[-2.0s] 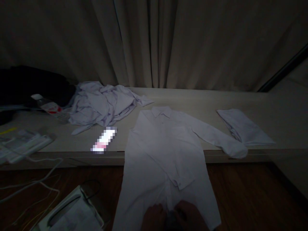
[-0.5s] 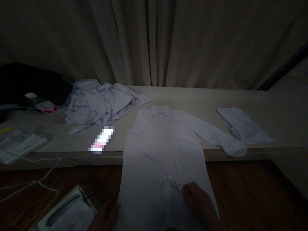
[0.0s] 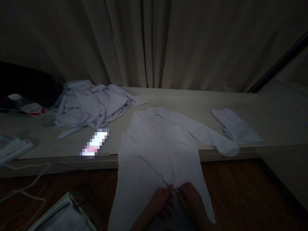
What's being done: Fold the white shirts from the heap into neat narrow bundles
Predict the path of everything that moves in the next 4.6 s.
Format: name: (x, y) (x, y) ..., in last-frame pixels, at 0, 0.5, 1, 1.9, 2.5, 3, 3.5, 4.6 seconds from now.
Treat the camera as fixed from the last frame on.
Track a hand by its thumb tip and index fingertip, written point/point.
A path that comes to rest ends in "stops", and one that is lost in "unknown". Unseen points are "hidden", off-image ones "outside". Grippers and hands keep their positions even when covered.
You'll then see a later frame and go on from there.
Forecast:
left hand: (172, 185)/(174, 196) (175, 190)/(175, 197) (176, 192)/(177, 197) (175, 192)/(177, 195) (178, 192)/(181, 195) (178, 189)/(178, 190) (179, 191)/(179, 194) (130, 140)/(126, 135)
right hand: (181, 193)/(178, 193) (179, 195)/(177, 196) (181, 195)/(180, 197) (181, 190)/(178, 190) (181, 186)/(179, 188) (185, 189)/(183, 188) (184, 200)/(182, 198) (187, 181)/(185, 178)

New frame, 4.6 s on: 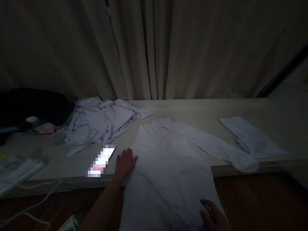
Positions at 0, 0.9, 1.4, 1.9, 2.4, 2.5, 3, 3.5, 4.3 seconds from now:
left hand: (136, 157)/(132, 151) (181, 229)/outside outside/(187, 228) (185, 229)/outside (188, 210)/(187, 210) (189, 210)/(188, 211) (191, 218)/(193, 212) (192, 215)/(193, 216) (191, 215)/(193, 214)
right hand: (203, 209)/(199, 204) (198, 226)/(191, 218) (201, 226)/(194, 220) (200, 215)/(197, 209) (199, 210)/(198, 205) (198, 210)/(198, 206) (197, 209)/(197, 207) (198, 211)/(198, 210) (198, 212)/(195, 210)

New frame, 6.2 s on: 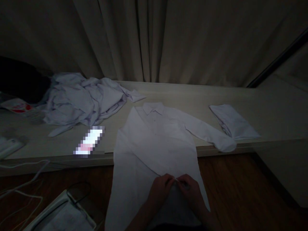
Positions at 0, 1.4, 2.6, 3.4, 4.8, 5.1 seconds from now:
left hand: (174, 180)/(176, 182) (173, 181)/(175, 184) (106, 143)/(102, 139) (177, 176)/(179, 174) (177, 172)/(179, 173) (178, 171)/(177, 172)
right hand: (178, 182)/(176, 183) (179, 184)/(177, 184) (178, 180)/(177, 178) (182, 178)/(179, 175) (182, 173)/(180, 173) (182, 172)/(180, 172)

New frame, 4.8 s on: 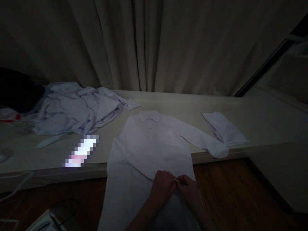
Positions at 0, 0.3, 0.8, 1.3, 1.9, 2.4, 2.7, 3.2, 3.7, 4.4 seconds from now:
left hand: (173, 181)/(175, 182) (173, 179)/(173, 181) (176, 180)/(176, 181) (173, 177)/(173, 178) (176, 180)/(178, 182) (173, 183)/(174, 182) (173, 184)/(173, 184) (175, 183)/(177, 182) (175, 184)/(174, 185) (175, 189)/(178, 183)

